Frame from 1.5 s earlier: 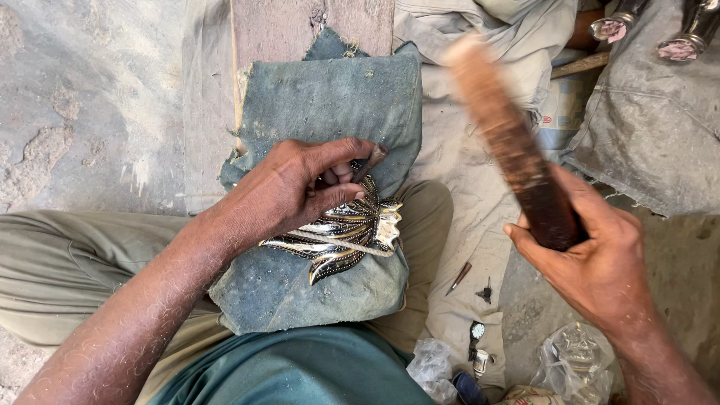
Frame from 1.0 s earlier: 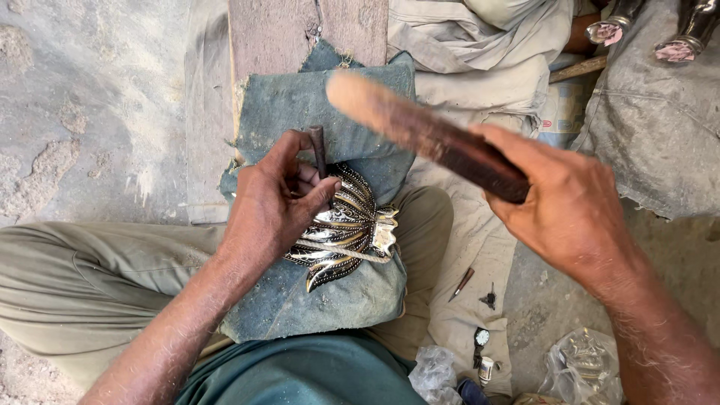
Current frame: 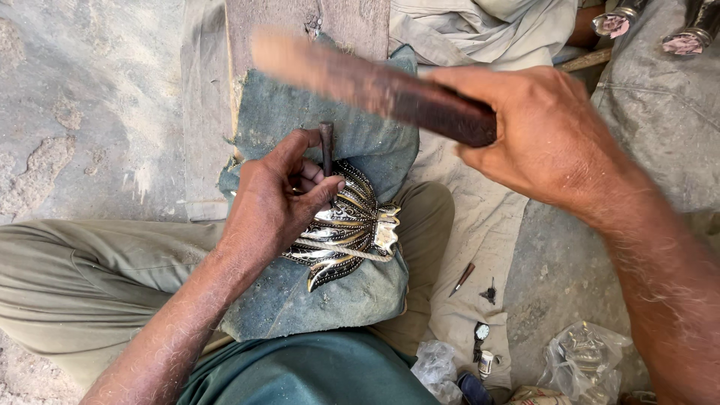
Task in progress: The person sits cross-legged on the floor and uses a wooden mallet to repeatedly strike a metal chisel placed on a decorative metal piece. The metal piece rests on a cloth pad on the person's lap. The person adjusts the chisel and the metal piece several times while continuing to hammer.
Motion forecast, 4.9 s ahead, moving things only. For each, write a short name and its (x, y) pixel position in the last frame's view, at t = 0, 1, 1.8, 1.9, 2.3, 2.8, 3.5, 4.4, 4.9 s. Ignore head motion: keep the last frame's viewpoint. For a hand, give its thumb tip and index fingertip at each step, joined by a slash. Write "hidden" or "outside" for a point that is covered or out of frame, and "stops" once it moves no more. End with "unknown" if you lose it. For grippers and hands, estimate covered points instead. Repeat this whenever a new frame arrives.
wooden mallet stick: (374, 88) (385, 82) (382, 80) (385, 114) (394, 89) (487, 52) (339, 39) (353, 77) (360, 103)
metal chisel: (327, 154) (341, 158) (344, 164) (345, 164) (346, 166) (319, 153) (300, 156) (306, 156) (311, 155)
left hand: (340, 186)/(327, 140) (346, 193)/(344, 149) (347, 195)/(348, 154) (348, 197)/(351, 150) (350, 200)/(354, 151) (333, 185)/(321, 137) (324, 180)/(297, 149) (327, 181)/(303, 149) (330, 184)/(306, 147)
right hand: (460, 141)/(432, 79) (463, 157)/(436, 96) (445, 162)/(429, 80) (465, 175)/(428, 115) (459, 171)/(439, 96) (458, 146)/(469, 59) (446, 78)/(413, 34) (459, 121)/(412, 80) (463, 136)/(406, 87)

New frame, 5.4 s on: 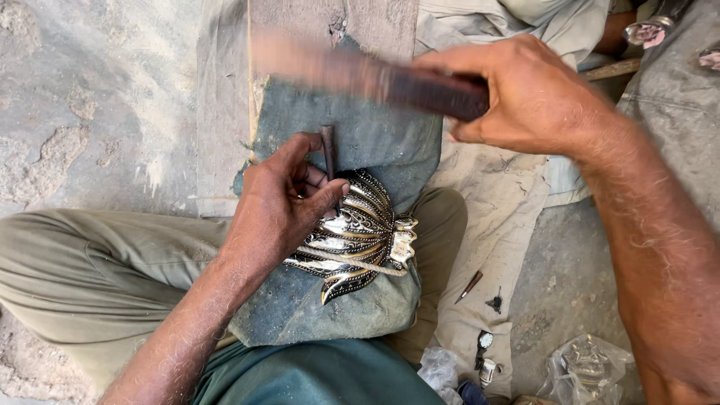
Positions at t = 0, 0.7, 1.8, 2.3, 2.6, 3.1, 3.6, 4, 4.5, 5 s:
wooden mallet stick: (369, 79) (395, 50) (316, 44) (347, 70) (364, 85) (549, 198) (549, 259) (558, 296) (603, 273) (487, 269)
metal chisel: (331, 159) (339, 158) (298, 167) (300, 162) (295, 165) (377, 192) (383, 212) (392, 228) (392, 205) (390, 219)
left hand: (346, 186)/(333, 141) (350, 187)/(339, 141) (329, 181)/(305, 182) (333, 183)/(313, 185) (322, 179)/(310, 171) (365, 218)/(394, 179) (367, 228)/(396, 198) (370, 244)/(404, 221) (373, 232)/(400, 199) (374, 236)/(409, 209)
right hand: (459, 129)/(420, 69) (454, 135)/(428, 57) (459, 88)/(423, 42) (440, 21)/outside (484, 83)/(466, 46) (489, 274)/(510, 233) (489, 316)/(513, 291) (467, 315)/(485, 303) (495, 327)/(524, 288) (483, 314)/(509, 300)

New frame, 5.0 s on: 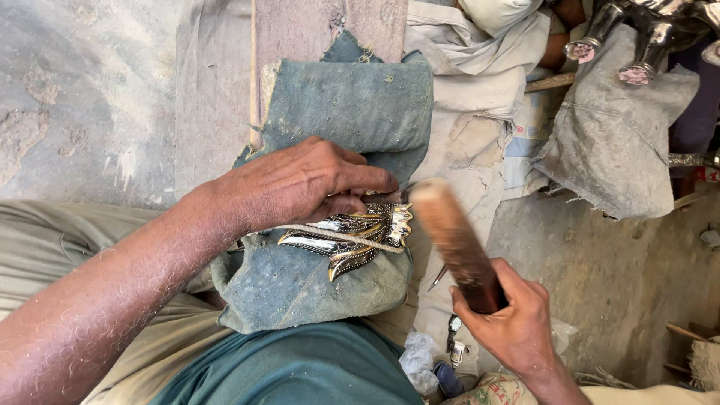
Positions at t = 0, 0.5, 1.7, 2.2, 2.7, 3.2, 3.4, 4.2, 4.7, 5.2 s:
wooden mallet stick: (459, 250) (534, 247) (476, 238) (502, 237) (511, 238) (597, 232) (589, 231) (550, 221) (499, 203) (543, 205)
metal chisel: (382, 198) (385, 196) (384, 197) (383, 197) (388, 199) (383, 182) (386, 189) (380, 180) (385, 191) (386, 189)
left hand: (368, 214)/(399, 189) (375, 214)/(402, 190) (371, 215)/(397, 189) (372, 215)/(397, 189) (366, 217)/(391, 190) (369, 207)/(384, 175) (373, 210)/(395, 182) (368, 208)/(383, 176) (373, 211)/(388, 182) (377, 210)/(397, 183)
right hand: (457, 291)/(479, 276) (464, 282)/(480, 275) (465, 283)/(482, 270) (458, 281)/(474, 273) (454, 285)/(470, 277) (483, 279)/(506, 251) (486, 259)/(502, 248) (481, 264)/(499, 246) (501, 248)/(509, 226) (496, 243)/(510, 221)

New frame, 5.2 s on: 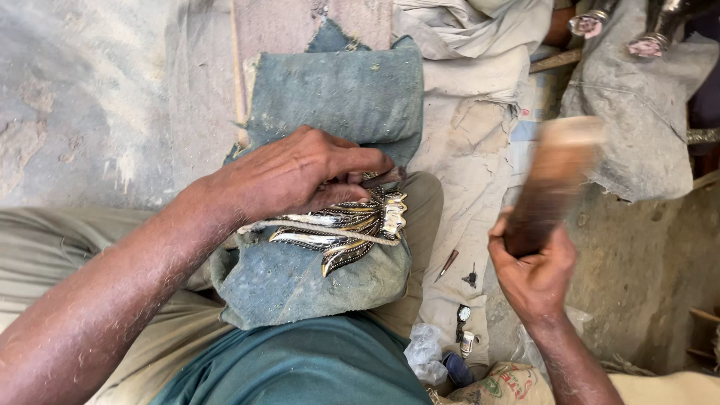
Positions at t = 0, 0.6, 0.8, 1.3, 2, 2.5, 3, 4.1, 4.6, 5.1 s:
wooden mallet stick: (547, 189) (496, 194) (485, 194) (541, 183) (498, 170) (535, 170) (540, 182) (469, 207) (394, 324) (394, 324)
metal chisel: (381, 180) (377, 184) (379, 184) (381, 186) (370, 163) (373, 175) (374, 176) (375, 184) (210, 143) (215, 158)
lotus-shaped decorative metal piece: (340, 218) (340, 218) (340, 218) (340, 218) (340, 218) (340, 218) (340, 218) (340, 218) (340, 218) (326, 203)
left hand: (372, 202)/(392, 173) (373, 206)/(397, 177) (370, 206)/(396, 178) (369, 204)/(397, 176) (360, 194)/(378, 161) (365, 200)/(389, 166) (366, 199)/(392, 166) (361, 203)/(387, 176) (222, 157)/(221, 137) (240, 166)/(228, 185)
right hand: (500, 230)/(513, 208) (498, 230)/(505, 211) (498, 229)/(503, 212) (497, 228)/(504, 215) (497, 223)/(503, 205) (501, 222)/(513, 199) (490, 228)/(500, 210) (488, 236)/(498, 224) (409, 287)/(416, 270) (361, 195)/(367, 172)

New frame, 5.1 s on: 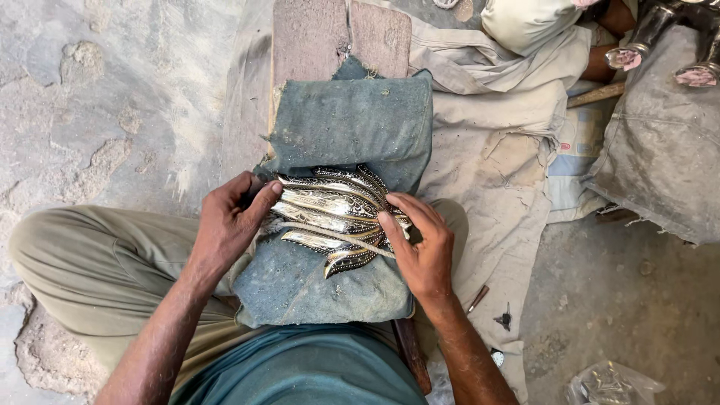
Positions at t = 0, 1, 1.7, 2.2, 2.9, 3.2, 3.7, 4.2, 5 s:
wooden mallet stick: (409, 351) (409, 351) (405, 341) (492, 276) (394, 226) (422, 225) (388, 224) (358, 232) (399, 233)
metal chisel: (254, 177) (260, 200) (252, 196) (327, 190) (350, 195) (353, 197) (354, 196) (349, 195) (345, 200)
blue-green cloth pad: (342, 189) (335, 176) (341, 191) stops
left hand: (276, 186)/(267, 202) (279, 199)/(273, 202) (258, 200)/(264, 177) (320, 212)/(325, 184) (336, 215)/(368, 183) (335, 215)/(369, 181) (334, 217)/(369, 181) (334, 215)/(366, 182) (328, 215)/(359, 189)
right hand: (385, 216)/(391, 195) (334, 95)/(339, 64) (413, 297)/(416, 266) (472, 307)/(497, 246) (451, 281)/(492, 218) (460, 281)/(495, 228) (453, 275)/(485, 220) (447, 277)/(475, 225) (452, 274)/(486, 229)

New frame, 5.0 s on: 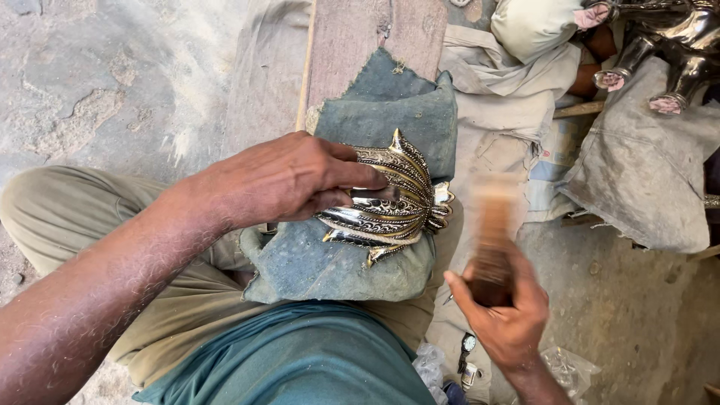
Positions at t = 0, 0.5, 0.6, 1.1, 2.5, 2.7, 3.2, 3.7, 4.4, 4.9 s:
wooden mallet stick: (493, 242) (531, 261) (547, 271) (519, 301) (535, 276) (611, 311) (607, 291) (592, 280) (494, 257) (510, 252)
metal chisel: (375, 194) (390, 187) (403, 184) (436, 217) (437, 216) (436, 213) (436, 211) (436, 208) (431, 209) (426, 205)
left hand: (356, 207)/(390, 184) (376, 207)/(395, 175) (389, 205)/(411, 174) (414, 230)/(457, 213) (409, 222)/(449, 209) (409, 222)/(452, 207) (409, 219)/(453, 205) (408, 221)/(453, 201) (406, 220)/(448, 201) (402, 219)/(439, 199)
right hand: (457, 275)/(495, 236) (478, 267)/(495, 231) (497, 279)/(513, 232) (457, 329)/(476, 310) (479, 309)/(499, 303) (485, 304)/(504, 301) (488, 301)/(506, 297) (487, 300)/(506, 294) (487, 300)/(502, 296) (482, 303)/(502, 299)

